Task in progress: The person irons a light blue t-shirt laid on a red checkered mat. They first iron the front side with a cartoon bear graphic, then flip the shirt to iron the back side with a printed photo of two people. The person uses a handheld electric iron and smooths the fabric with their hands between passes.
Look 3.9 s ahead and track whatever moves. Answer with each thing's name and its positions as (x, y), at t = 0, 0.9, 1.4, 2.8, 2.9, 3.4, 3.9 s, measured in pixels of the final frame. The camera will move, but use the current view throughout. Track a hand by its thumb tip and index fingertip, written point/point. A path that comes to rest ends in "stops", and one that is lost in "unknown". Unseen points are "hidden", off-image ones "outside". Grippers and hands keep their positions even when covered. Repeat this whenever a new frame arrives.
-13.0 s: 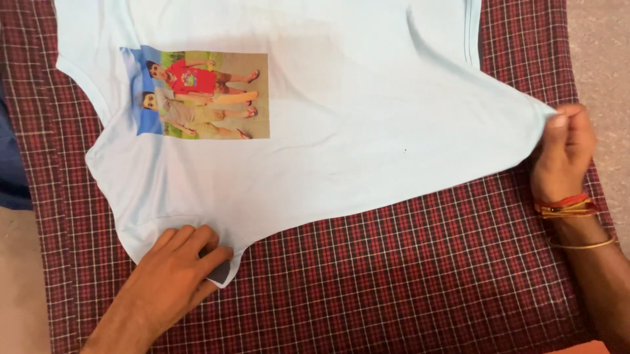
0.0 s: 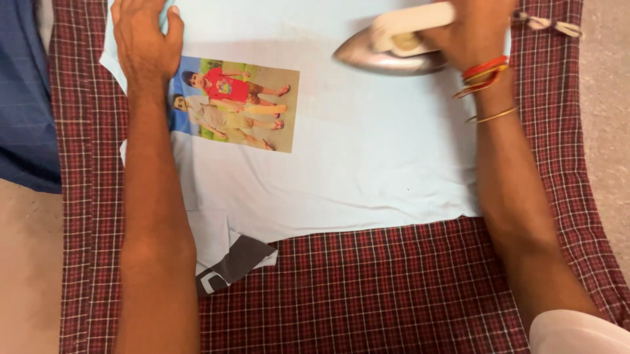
corded electric iron: (404, 44) (359, 46) hidden (410, 19) (393, 24) (263, 145) (348, 37)
right hand: (412, 30)/(422, 17) (381, 29)/(392, 20) unknown

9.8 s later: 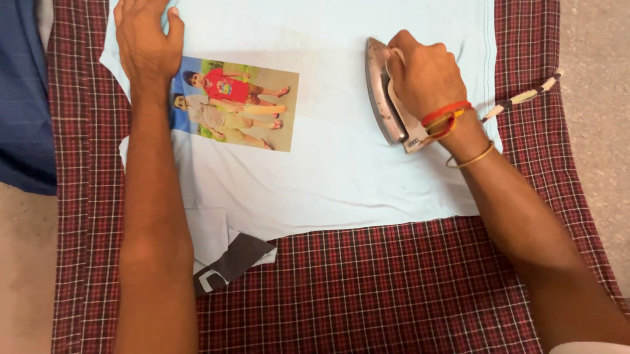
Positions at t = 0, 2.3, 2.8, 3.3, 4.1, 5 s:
corded electric iron: (399, 98) (421, 68) (314, 54) (294, 76) (263, 110) hidden
right hand: (389, 53)/(396, 54) (412, 26)/(411, 26) (286, 8)/(292, 5) unknown

